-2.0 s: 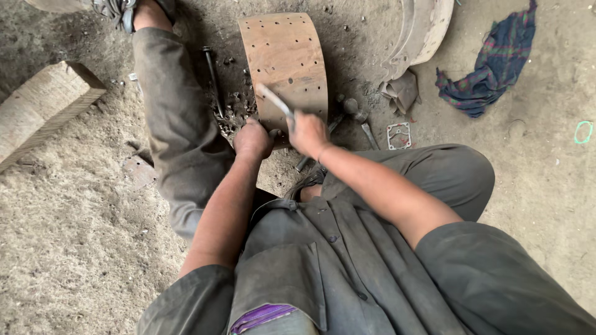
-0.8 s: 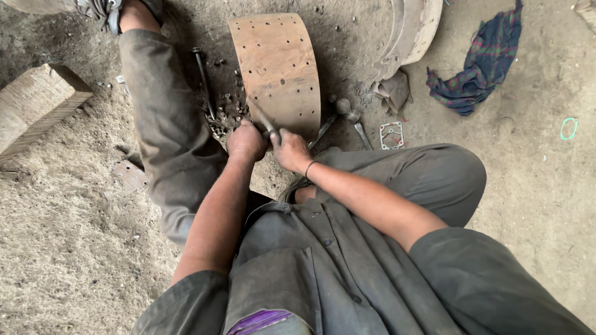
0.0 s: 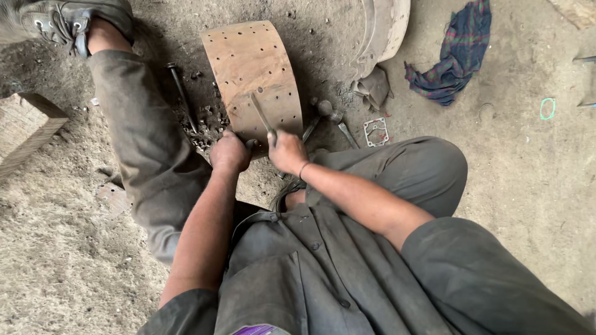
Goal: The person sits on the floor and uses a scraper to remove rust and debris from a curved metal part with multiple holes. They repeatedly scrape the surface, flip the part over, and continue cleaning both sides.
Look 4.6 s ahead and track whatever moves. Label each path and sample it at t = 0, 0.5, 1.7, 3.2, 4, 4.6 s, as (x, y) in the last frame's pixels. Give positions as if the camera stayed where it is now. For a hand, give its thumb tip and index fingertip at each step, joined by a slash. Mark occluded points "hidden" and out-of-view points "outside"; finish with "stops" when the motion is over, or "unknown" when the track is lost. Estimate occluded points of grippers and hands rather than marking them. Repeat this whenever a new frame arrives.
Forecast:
curved rusty metal brake shoe with holes: (255, 79) (252, 79) (255, 80) (310, 74) (308, 72) (277, 93)
flat metal scraper blade: (262, 114) (284, 110) (297, 83) (334, 82) (323, 98) (317, 51)
left hand: (254, 141)/(226, 138) (255, 141)/(227, 140) (258, 141)/(229, 139) (303, 132)/(299, 128) (304, 134)/(298, 132) (237, 81)/(235, 100)
right hand: (275, 119)/(280, 129) (287, 103)/(290, 120) (297, 83)/(305, 99) (332, 91)/(324, 104) (317, 105)/(315, 114) (311, 86)/(322, 97)

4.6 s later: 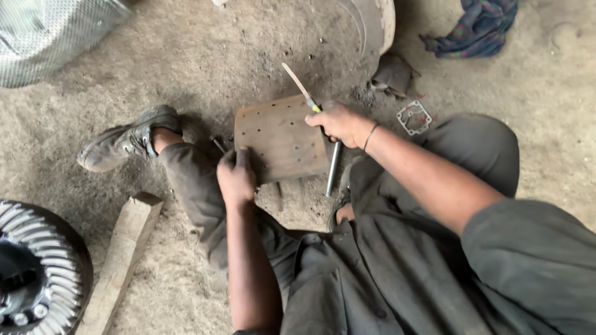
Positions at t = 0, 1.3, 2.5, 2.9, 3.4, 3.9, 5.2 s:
curved rusty metal brake shoe with holes: (280, 138) (246, 143) (234, 142) (243, 134) (249, 128) stops
flat metal scraper blade: (302, 88) (282, 144) (282, 146) (295, 146) (297, 143) (304, 141) (306, 139)
left hand: (243, 145)/(251, 157) (194, 150)/(174, 157) (189, 153)/(200, 163) (197, 139)/(201, 152) (201, 134)/(201, 144) stops
right hand: (310, 118)/(323, 122) (293, 158)/(304, 169) (290, 167)/(308, 175) (302, 158)/(320, 174) (307, 158)/(314, 175) (317, 156)/(309, 159) (315, 154)/(313, 156)

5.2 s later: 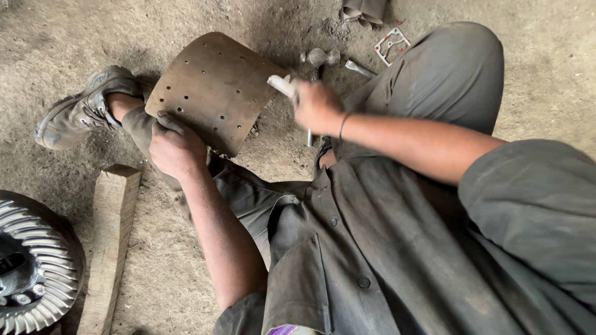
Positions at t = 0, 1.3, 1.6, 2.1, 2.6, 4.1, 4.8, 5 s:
curved rusty metal brake shoe with holes: (214, 88) (215, 90) (216, 89) (213, 89) (208, 91) (198, 99) (200, 99) (190, 92)
flat metal scraper blade: (283, 87) (281, 87) (284, 79) (261, 102) (264, 86) (181, 107) (159, 89) (181, 113)
left hand: (159, 110)/(168, 121) (162, 111)/(171, 121) (164, 111)/(174, 124) (164, 111)/(174, 123) (161, 109)/(175, 120) (151, 117)/(148, 106) (138, 108)/(148, 99) (123, 100)/(148, 99)
right hand: (298, 102)/(296, 105) (298, 102)/(296, 105) (298, 97)/(298, 101) (282, 113)/(282, 111) (277, 95)/(282, 99) (195, 98)/(177, 101) (181, 84)/(163, 88) (194, 105)/(176, 109)

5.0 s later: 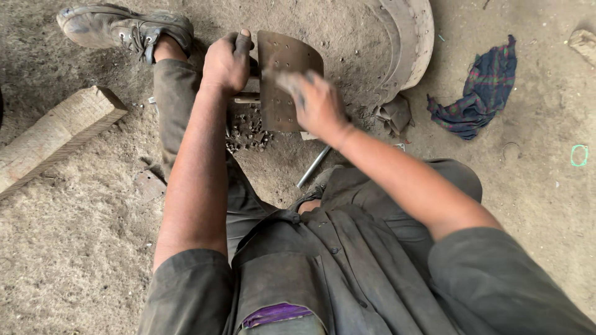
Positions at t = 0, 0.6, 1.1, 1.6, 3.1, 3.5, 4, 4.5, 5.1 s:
flat metal scraper blade: (279, 79) (286, 86) (285, 70) (286, 67) (283, 68) (283, 72) (290, 38) (285, 53) (284, 108)
left hand: (246, 29)/(247, 46) (252, 27)/(250, 42) (252, 27)/(252, 44) (256, 27)/(253, 39) (256, 20)/(253, 35) (257, 21)/(253, 37) (259, 21)/(255, 40) (260, 15)/(257, 35) (258, 15)/(255, 36)
right hand: (293, 84)/(281, 74) (302, 92)/(289, 80) (298, 79)/(288, 70) (302, 85)/(292, 73) (300, 66)/(290, 55) (299, 66)/(288, 54) (305, 61)/(295, 49) (295, 69)/(282, 57) (297, 101)/(285, 94)

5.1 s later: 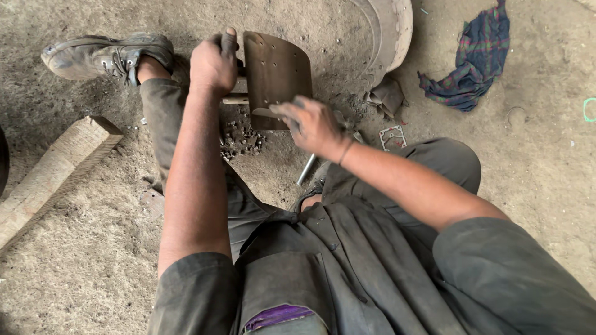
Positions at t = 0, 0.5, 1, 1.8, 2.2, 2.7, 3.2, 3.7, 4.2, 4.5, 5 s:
flat metal scraper blade: (269, 114) (271, 95) (268, 75) (264, 74) (262, 72) (266, 66) (265, 94) (273, 124) (269, 110) (275, 128) (256, 114)
right hand: (281, 105)/(268, 100) (287, 104)/(278, 94) (280, 86)/(271, 80) (282, 84)/(271, 82) (280, 85)/(269, 80) (284, 86)/(273, 78) (279, 101)/(267, 94) (281, 114)/(271, 110) (275, 116)/(265, 112) (282, 127)/(270, 122) (285, 124)/(266, 115)

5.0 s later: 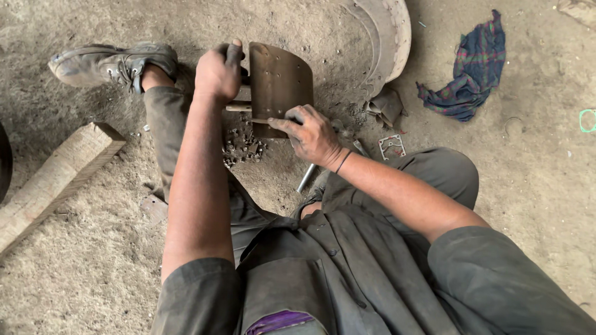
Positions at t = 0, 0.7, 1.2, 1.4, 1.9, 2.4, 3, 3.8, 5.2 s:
curved rusty metal brake shoe with holes: (280, 87) (284, 92) (291, 95) (287, 93) (285, 92) (274, 92) (277, 95) (274, 96) (264, 99)
flat metal scraper blade: (262, 121) (293, 96) (312, 91) (304, 71) (291, 62) (271, 66) (278, 83) (294, 117) (280, 102)
left hand: (238, 39)/(239, 57) (245, 38)/(242, 53) (249, 56)/(246, 64) (249, 56)/(244, 65) (251, 57)/(246, 61) (246, 60)/(246, 62) (242, 66)/(244, 65) (234, 68)/(238, 68) (223, 75)/(227, 72)
right hand: (289, 130)/(271, 122) (309, 105)/(305, 100) (318, 97)/(315, 91) (308, 87)/(306, 82) (303, 77)/(297, 70) (291, 70)/(286, 62) (295, 96)/(287, 84) (305, 137)/(300, 125) (284, 115)/(276, 109)

